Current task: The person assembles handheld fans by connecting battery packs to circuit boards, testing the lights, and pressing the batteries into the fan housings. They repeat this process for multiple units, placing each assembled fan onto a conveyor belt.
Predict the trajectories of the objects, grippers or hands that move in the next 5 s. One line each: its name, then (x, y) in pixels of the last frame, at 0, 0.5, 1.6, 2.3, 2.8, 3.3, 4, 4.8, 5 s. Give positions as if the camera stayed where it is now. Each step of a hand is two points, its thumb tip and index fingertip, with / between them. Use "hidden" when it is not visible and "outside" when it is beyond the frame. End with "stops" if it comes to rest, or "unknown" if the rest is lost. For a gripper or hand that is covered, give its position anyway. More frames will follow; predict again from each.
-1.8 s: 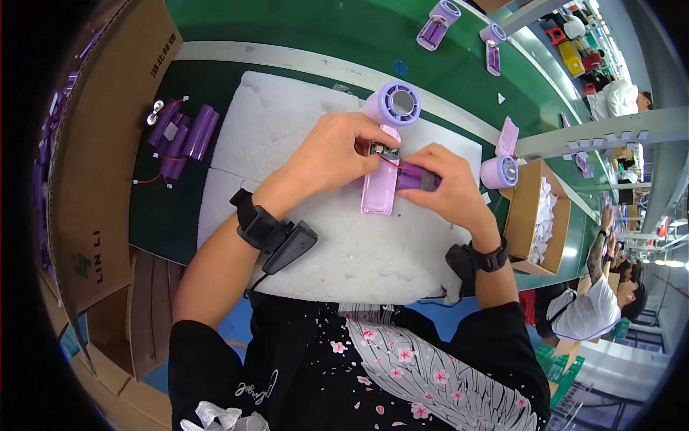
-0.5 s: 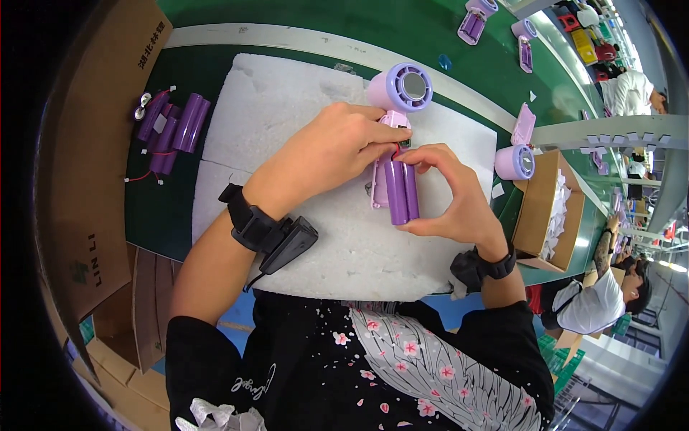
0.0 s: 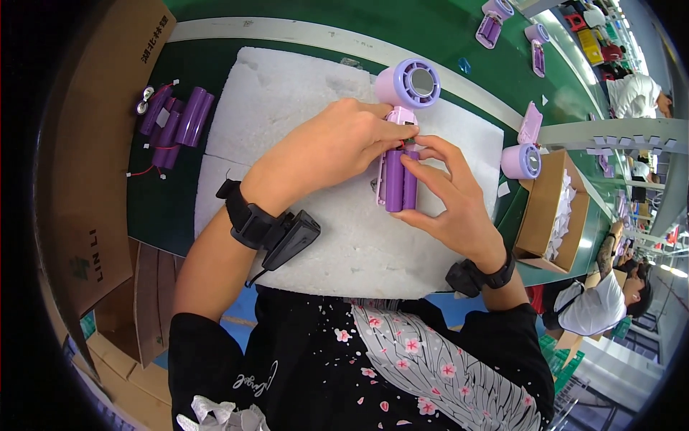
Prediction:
lilac handheld fan with open pink handle: (402, 125) (403, 125) (408, 129) (505, 21) stops
purple battery pack: (402, 180) (400, 173) (391, 178) hidden hidden (536, 64) stops
lilac handheld fan with open pink handle: hidden hidden outside outside outside (402, 155) (399, 124) (397, 134) (405, 133)
purple battery pack: (194, 116) (194, 116) (194, 116) (194, 116) (194, 116) (300, 116) (435, 135) (438, 179) (411, 189)
left hand: (392, 143)/(417, 127) (391, 141)/(415, 127) (394, 172)/(415, 134) (400, 104)/(400, 91) (398, 95)/(399, 92) (249, 69)/(258, 47) (379, 211)/(403, 198) (356, 164)/(366, 149) (355, 172)/(372, 158)
right hand: (398, 213)/(403, 163) (399, 207)/(410, 179) (397, 203)/(406, 157) (423, 2)/outside outside (449, 136)/(411, 119) (446, 138)/(401, 144) (407, 162)/(429, 159) (389, 170)/(409, 170)

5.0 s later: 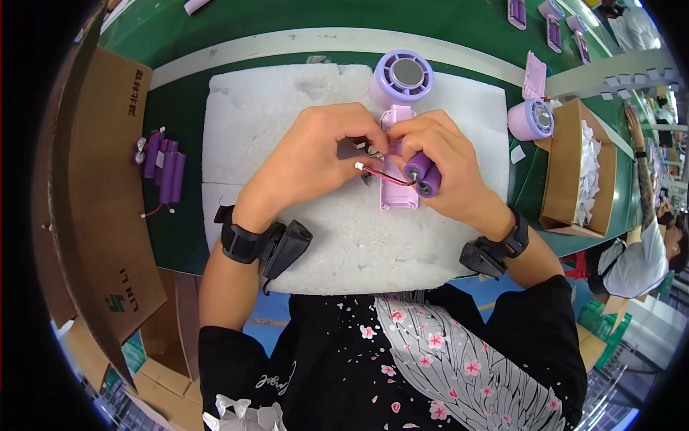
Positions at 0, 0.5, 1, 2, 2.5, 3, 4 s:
lilac handheld fan with open pink handle: (401, 119) (403, 122) (400, 122) (396, 132) (398, 131) (397, 130) (406, 131)
purple battery pack: (423, 173) (425, 170) (428, 175) (442, 152) (433, 156) (439, 161) (446, 166)
left hand: (361, 167)/(374, 150) (365, 164)/(378, 143) (355, 166)/(375, 155) (382, 156)/(379, 157) (378, 152)/(379, 154) (381, 145)/(383, 145) (379, 164)/(396, 136)
right hand: (395, 158)/(411, 156) (398, 156)/(409, 150) (403, 168)/(404, 156) (402, 158)/(402, 142) (394, 167)/(398, 152) (405, 156)/(405, 138) (411, 161)/(413, 154)

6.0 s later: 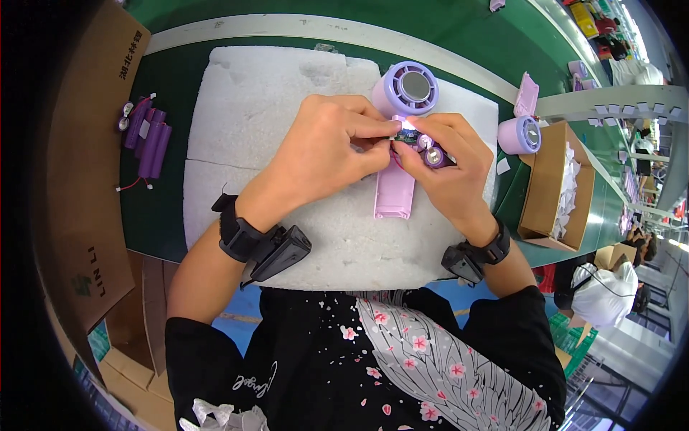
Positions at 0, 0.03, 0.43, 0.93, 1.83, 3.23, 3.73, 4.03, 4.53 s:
lilac handheld fan with open pink handle: (402, 129) (401, 130) (401, 130) (400, 130) (400, 131) (375, 100) (372, 98) (368, 94) (374, 98)
purple battery pack: (432, 153) (432, 154) (442, 158) (436, 166) (438, 158) (410, 136) (406, 135) (399, 130) (410, 137)
left hand: (378, 142)/(396, 126) (378, 142)/(396, 126) (373, 146)/(392, 129) (374, 150)/(396, 130) (373, 145)/(404, 135) (356, 122)/(379, 101) (356, 123)/(378, 101) (348, 120)/(373, 99) (358, 123)/(380, 102)
right hand: (402, 148)/(413, 120) (402, 148)/(413, 120) (406, 149)/(413, 128) (408, 152)/(413, 135) (409, 160)/(419, 141) (430, 145)/(432, 142) (424, 148)/(427, 143) (415, 139)/(422, 144) (422, 143)/(431, 143)

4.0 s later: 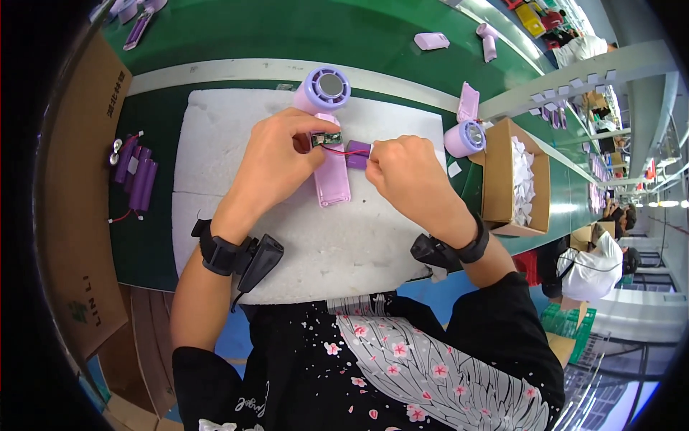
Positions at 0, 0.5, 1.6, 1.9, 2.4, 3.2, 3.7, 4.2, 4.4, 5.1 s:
lilac handheld fan with open pink handle: (327, 126) (337, 128) (320, 131) (323, 132) (326, 133) (330, 134) (331, 133) (332, 132) (334, 131) (355, 142)
purple battery pack: (358, 155) (372, 159) (370, 183) (385, 171) (388, 160) (347, 186) (349, 186) (344, 181) (345, 180) (361, 191)
left hand: (312, 151)/(332, 130) (321, 153)/(338, 132) (316, 154)/(330, 127) (318, 156)/(331, 130) (324, 156)/(335, 130) (324, 151)/(337, 132) (325, 150)/(339, 133) (328, 153)/(335, 130) (331, 168)/(340, 133) (354, 185)/(359, 145)
right hand: (374, 161)/(381, 165) (380, 164)/(389, 162) (358, 187)/(354, 159) (399, 197)/(353, 146) (421, 179)/(355, 133) (357, 211)/(344, 161) (361, 212)/(348, 173) (356, 208)/(354, 183) (352, 208)/(355, 177) (352, 165)/(360, 160)

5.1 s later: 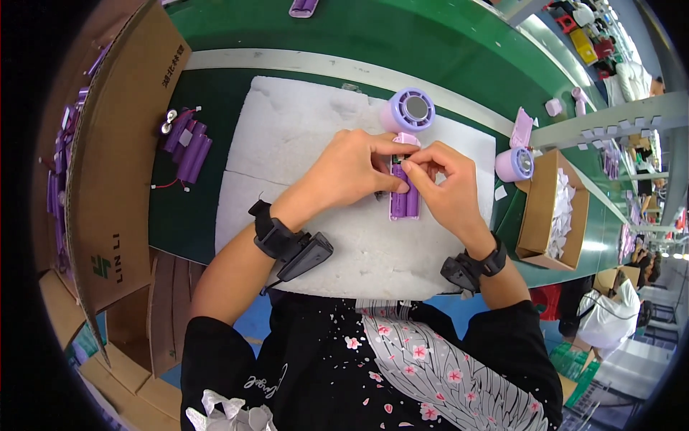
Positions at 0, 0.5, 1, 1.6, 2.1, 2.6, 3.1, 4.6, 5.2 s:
lilac handheld fan with open pink handle: (407, 145) (418, 146) (459, 23) stops
purple battery pack: (405, 194) (418, 193) (451, 33) stops
lilac handheld fan with open pink handle: hidden hidden outside outside outside outside outside (423, 153) (425, 157)
purple battery pack: hidden hidden hidden (415, 184) (413, 182) (420, 199) (414, 197) (435, 205) (441, 210)
left hand: (402, 188)/(412, 150) (408, 181)/(427, 141) (214, 105)/(213, 80) (381, 178)/(383, 166) outside outside outside (385, 185)/(397, 172) (386, 188)/(410, 177)
right hand: (403, 168)/(411, 165) (414, 208)/(415, 165) (417, 154)/(415, 137) (396, 168)/(412, 141) (390, 176)/(399, 166) (394, 194)/(407, 185) (404, 166)/(396, 175) (407, 191)/(436, 196) (419, 199)/(434, 198)

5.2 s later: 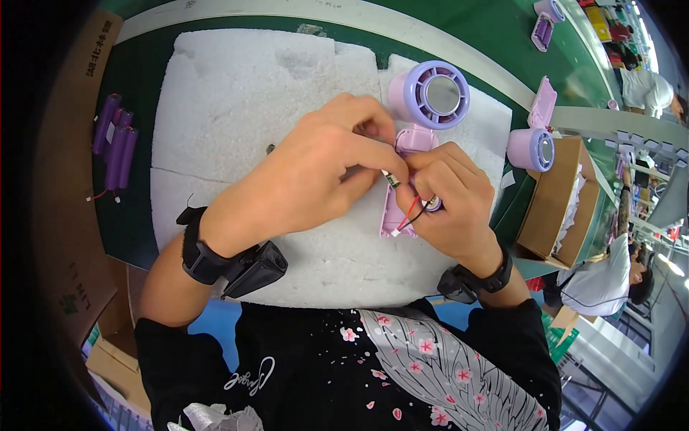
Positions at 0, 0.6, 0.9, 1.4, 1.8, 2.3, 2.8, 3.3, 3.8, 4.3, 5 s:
lilac handheld fan with open pink handle: (417, 140) (422, 144) (419, 144) (418, 144) (419, 145) (419, 140) (424, 145) (416, 145) (413, 145) (405, 152) (405, 156)
purple battery pack: (432, 201) (453, 192) (441, 184) (445, 178) (443, 179) (444, 179) (445, 184) (447, 177) (449, 178) (452, 179) (456, 177)
left hand: (363, 172)/(394, 162) (375, 185)/(387, 171) (384, 181)/(385, 164) (375, 173)/(395, 153) (370, 173)/(382, 133) (369, 173)/(383, 144) (375, 161)/(408, 135) (371, 164)/(399, 140) (376, 166)/(399, 146) (382, 168)/(404, 147) (387, 159)/(417, 125)
right hand: (405, 182)/(423, 188) (420, 177)/(417, 161) (414, 170)/(411, 155) (402, 178)/(403, 165) (402, 178)/(399, 163) (403, 175)/(402, 162) (405, 169)/(420, 136) (404, 166)/(421, 137) (406, 168)/(421, 137) (409, 168)/(421, 139) (423, 159)/(434, 142)

